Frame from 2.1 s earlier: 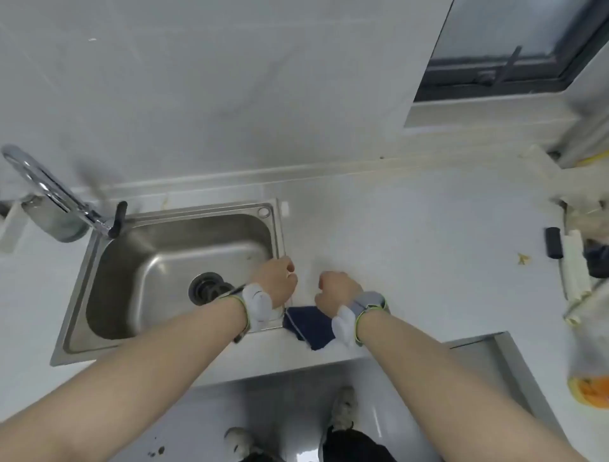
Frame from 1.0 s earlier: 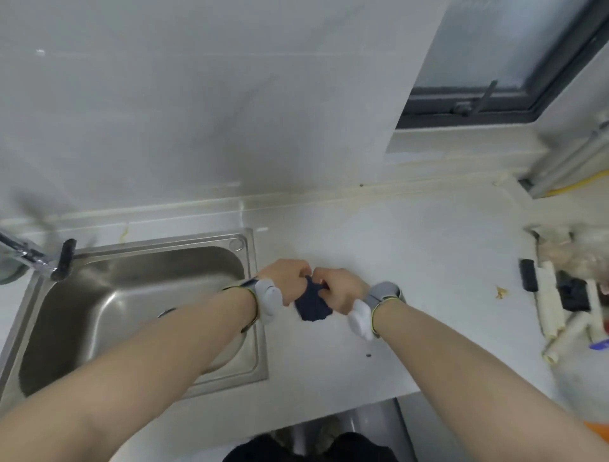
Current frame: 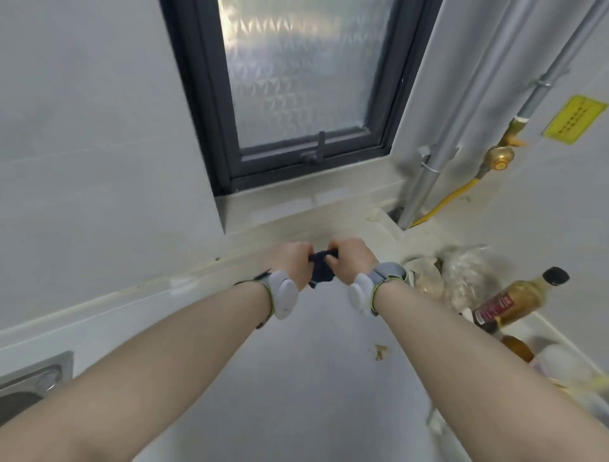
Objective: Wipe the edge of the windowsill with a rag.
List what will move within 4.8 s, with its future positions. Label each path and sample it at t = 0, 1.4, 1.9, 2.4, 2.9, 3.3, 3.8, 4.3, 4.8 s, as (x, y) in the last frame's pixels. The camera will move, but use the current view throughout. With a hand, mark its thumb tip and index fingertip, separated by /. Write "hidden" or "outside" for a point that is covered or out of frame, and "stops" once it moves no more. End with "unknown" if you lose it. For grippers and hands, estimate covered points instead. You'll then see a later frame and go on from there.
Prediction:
dark blue rag: (322, 267) (372, 228) (379, 220) (378, 216) (334, 233) (372, 205) (348, 215) (301, 231) (357, 213)
left hand: (308, 258)/(310, 262) (320, 245)/(323, 246) (314, 248)/(316, 249) (305, 245)/(307, 246) (304, 243)/(307, 245) (301, 234)/(303, 235) (294, 239)/(296, 241) (282, 255)/(284, 256) (282, 259)/(284, 259)
right hand: (330, 255)/(331, 257) (381, 222)/(384, 215) (367, 226)/(379, 222) (371, 223)/(374, 223) (333, 234)/(330, 238) (380, 204)/(375, 204) (347, 217)/(344, 216) (298, 235)/(295, 231) (359, 209)/(360, 211)

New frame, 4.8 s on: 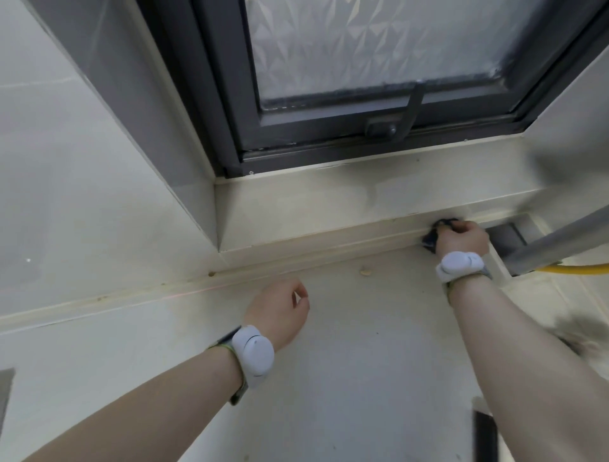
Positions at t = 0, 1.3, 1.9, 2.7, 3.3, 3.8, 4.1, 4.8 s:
dark blue rag: (439, 233) (426, 240) (327, 294) (409, 295) (413, 329) (435, 284) (443, 233) (281, 263)
left hand: (302, 297)/(305, 297) (291, 298)/(294, 298) (287, 298)/(291, 300) (318, 300)/(321, 301) (329, 305)/(332, 304) (321, 307)/(324, 306) (292, 299)/(295, 299) (251, 324)/(253, 324)
right hand: (444, 226)/(443, 227) (432, 236)/(434, 235) (333, 300)/(332, 299) (420, 301)/(409, 304) (427, 350)/(423, 351) (439, 285)/(434, 285) (448, 231)/(447, 226) (283, 270)/(277, 263)

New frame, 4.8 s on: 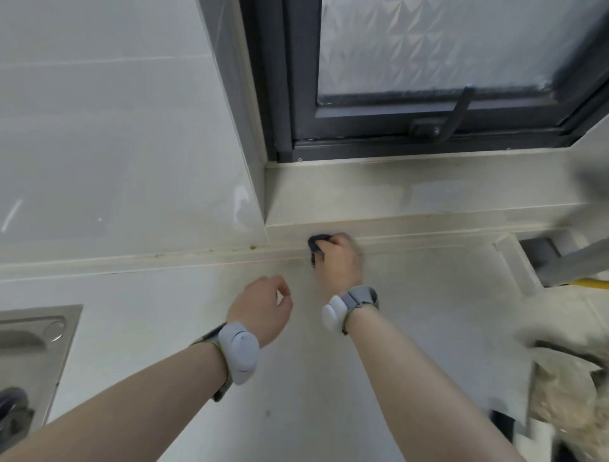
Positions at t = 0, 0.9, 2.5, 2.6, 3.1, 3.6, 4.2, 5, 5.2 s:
dark blue rag: (318, 246) (433, 244) (344, 253) (298, 257) (244, 261) (362, 248) (257, 258) (397, 251) (346, 256)
left hand: (288, 293)/(289, 294) (301, 288)/(304, 282) (239, 276)/(239, 268) (235, 282)/(235, 274) (213, 309)/(213, 300) (230, 313)/(232, 304) (214, 307)/(214, 293) (257, 287)/(258, 276) (250, 288)/(252, 279)
right hand: (319, 252)/(314, 246) (435, 246)/(430, 246) (346, 253)/(350, 252) (298, 261)/(297, 262) (251, 257)/(250, 271) (374, 246)/(368, 258) (267, 253)/(270, 268) (397, 249)/(400, 253) (346, 257)/(342, 263)

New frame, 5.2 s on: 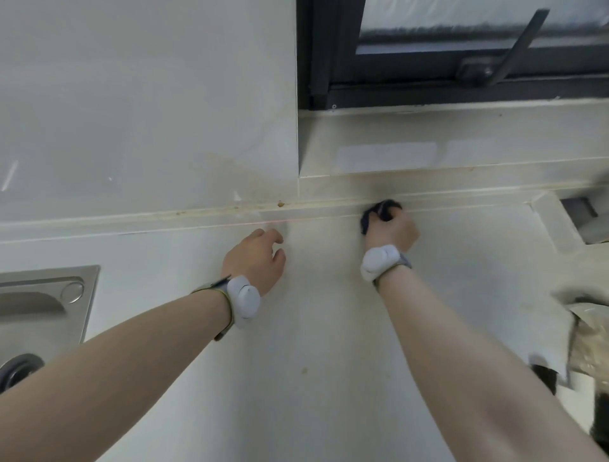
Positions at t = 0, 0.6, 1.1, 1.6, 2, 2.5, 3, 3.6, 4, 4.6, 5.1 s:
dark blue rag: (378, 213) (439, 211) (390, 214) (299, 225) (422, 202) (269, 215) (375, 209) (395, 205) (332, 203) (445, 205) (520, 204)
left hand: (279, 246)/(280, 238) (286, 244)/(288, 236) (297, 236)/(300, 229) (274, 252)/(277, 246) (265, 256)/(268, 247) (239, 261)/(242, 252) (262, 257)/(266, 249) (286, 244)/(288, 236) (295, 252)/(299, 243) (298, 248)/(303, 242) (338, 223)/(342, 217)
right hand: (377, 215)/(374, 221) (444, 211)/(444, 213) (394, 213)/(395, 214) (301, 233)/(302, 225) (428, 205)/(435, 201) (275, 216)/(266, 226) (377, 211)/(375, 216) (399, 207)/(396, 214) (339, 215)/(332, 209) (453, 211)/(452, 207) (532, 209)/(529, 217)

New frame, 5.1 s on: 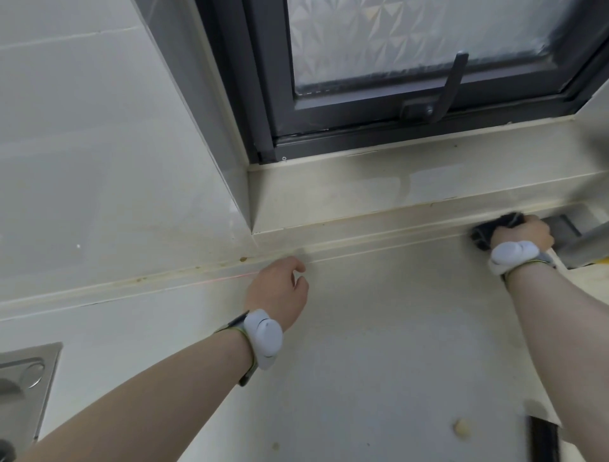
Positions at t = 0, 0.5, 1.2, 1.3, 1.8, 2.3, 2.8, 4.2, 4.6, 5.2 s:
dark blue rag: (494, 230) (351, 256) (181, 291) (201, 284) (255, 269) (240, 270) (251, 268) (215, 274) (205, 277) (159, 290)
left hand: (299, 275)/(304, 267) (281, 286)/(284, 277) (144, 336)/(151, 325) (143, 334)/(151, 322) (182, 331)/(191, 322) (188, 330)/(194, 323) (213, 308)/(213, 273) (175, 325)/(178, 296) (147, 348)/(155, 326) (115, 369)/(121, 338)
right hand: (507, 234)/(505, 242) (355, 251)/(357, 253) (189, 281)/(192, 288) (211, 276)/(213, 286) (261, 264)/(265, 273) (247, 274)/(246, 268) (258, 274)/(255, 267) (223, 284)/(222, 285) (212, 284)/(209, 287) (177, 298)/(171, 302)

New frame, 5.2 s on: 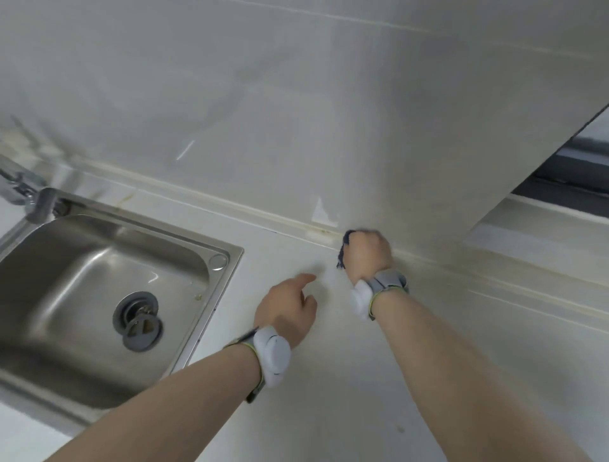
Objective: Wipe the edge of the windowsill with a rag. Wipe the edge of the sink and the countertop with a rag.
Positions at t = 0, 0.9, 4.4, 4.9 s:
dark blue rag: (345, 248) (370, 256) (367, 255) (295, 234)
left hand: (309, 293)/(315, 271) (268, 247)/(277, 235) (340, 274)/(354, 246) (241, 231)/(230, 235)
right hand: (353, 261)/(354, 262) (374, 249)/(376, 260) (366, 251)/(370, 255) (296, 229)/(300, 237)

